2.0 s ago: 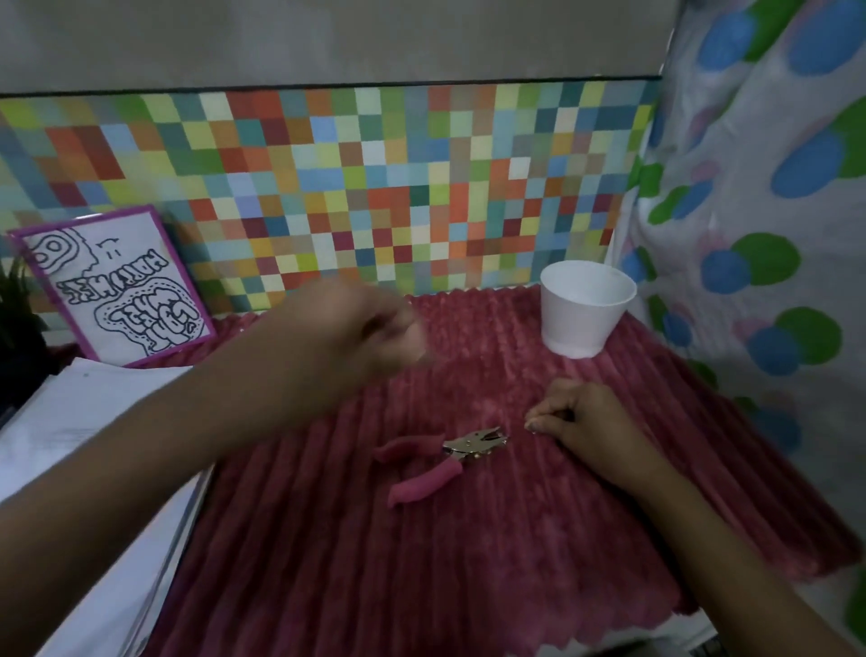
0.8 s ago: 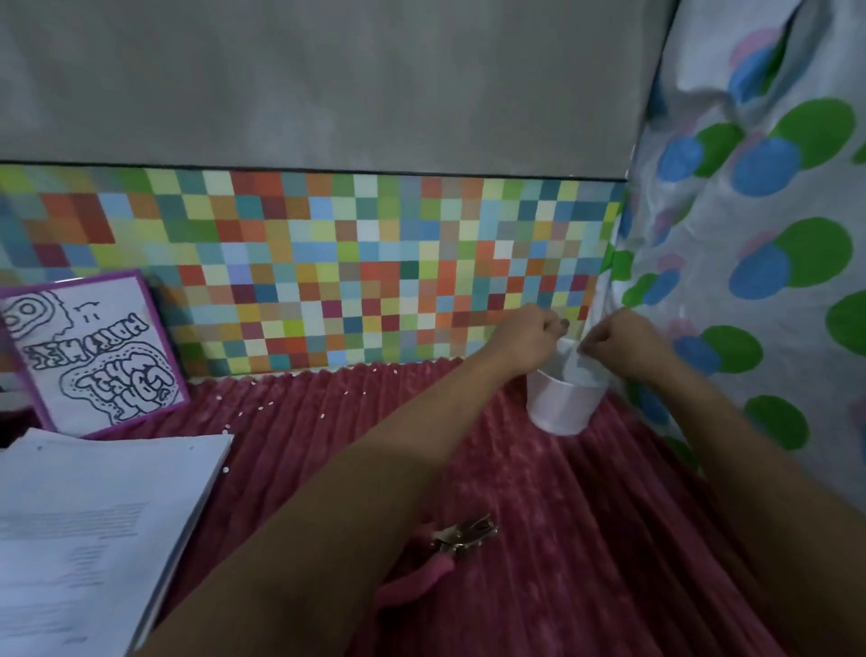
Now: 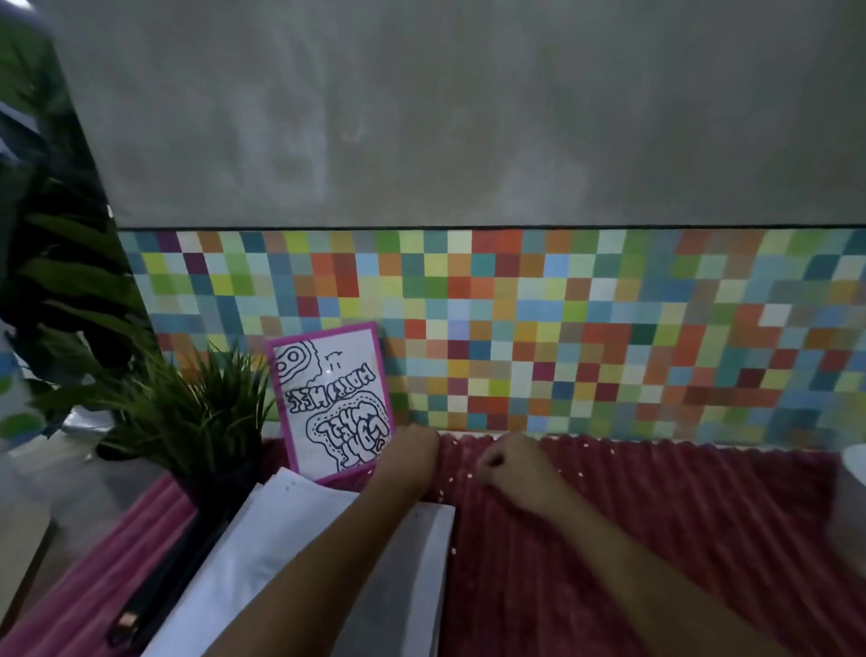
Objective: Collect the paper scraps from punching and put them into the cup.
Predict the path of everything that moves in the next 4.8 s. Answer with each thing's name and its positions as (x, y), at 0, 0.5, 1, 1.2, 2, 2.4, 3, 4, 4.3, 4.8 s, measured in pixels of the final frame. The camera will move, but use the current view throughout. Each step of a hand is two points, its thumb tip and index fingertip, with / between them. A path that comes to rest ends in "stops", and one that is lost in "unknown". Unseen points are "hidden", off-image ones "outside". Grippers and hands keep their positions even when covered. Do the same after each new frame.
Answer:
left hand: (423, 447)/(434, 451) (423, 432)/(427, 434) (431, 451)/(436, 451) (431, 440)/(438, 447) (452, 464)/(459, 465) (447, 427)/(455, 426) (546, 454)/(557, 458) outside outside (583, 435)/(582, 442)
right hand: (485, 478)/(476, 484) (502, 463)/(488, 472) (483, 466)/(474, 480) (516, 443)/(516, 453) (562, 466)/(554, 475) (578, 469)/(573, 471) (824, 399)/(837, 419) outside outside (628, 459)/(614, 460)

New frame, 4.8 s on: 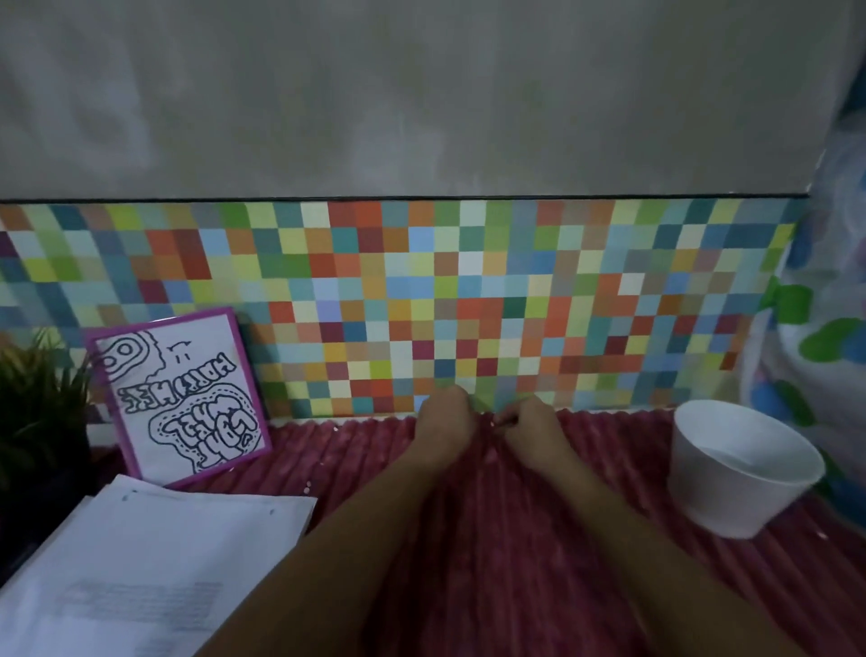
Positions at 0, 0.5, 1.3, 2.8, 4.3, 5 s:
left hand: (464, 412)/(465, 418) (451, 413)/(464, 423) (318, 412)/(328, 418) (767, 405)/(736, 378) (203, 457)/(212, 462) (221, 455)/(227, 455)
right hand: (505, 431)/(493, 433) (508, 410)/(500, 420) (497, 399)/(487, 411) (799, 428)/(751, 415) (367, 440)/(364, 446) (345, 441)/(346, 453)

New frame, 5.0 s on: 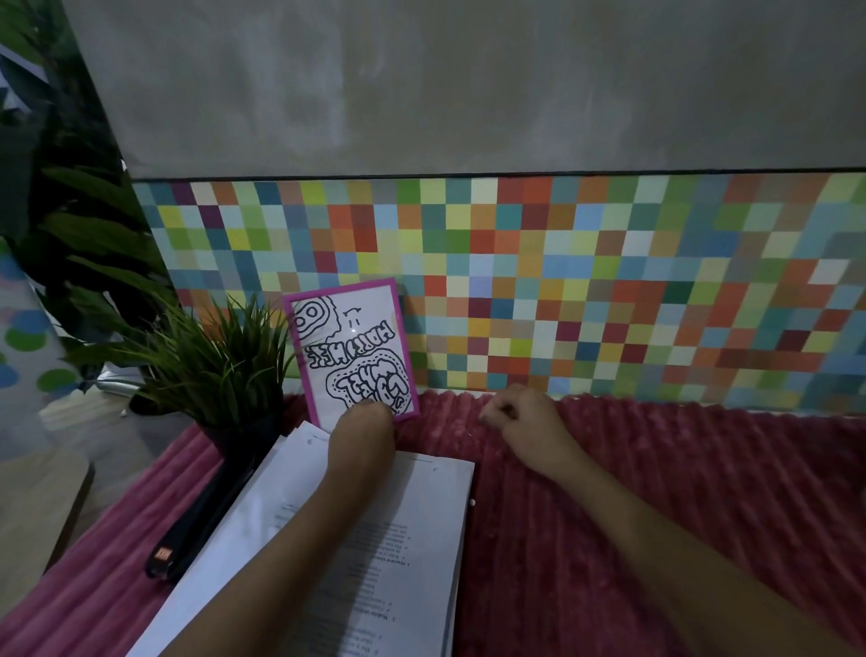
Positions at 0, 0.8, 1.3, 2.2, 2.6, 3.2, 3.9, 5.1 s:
left hand: (380, 415)/(381, 416) (480, 488)/(485, 493) (449, 542)/(460, 523) outside (726, 368)/(722, 371) (378, 458)/(360, 456) (359, 367)/(366, 384) (582, 385)/(577, 402)
right hand: (491, 414)/(492, 426) (530, 385)/(521, 401) (685, 349)/(680, 365) outside outside/(838, 374) (396, 426)/(401, 441) (497, 394)/(503, 408) outside

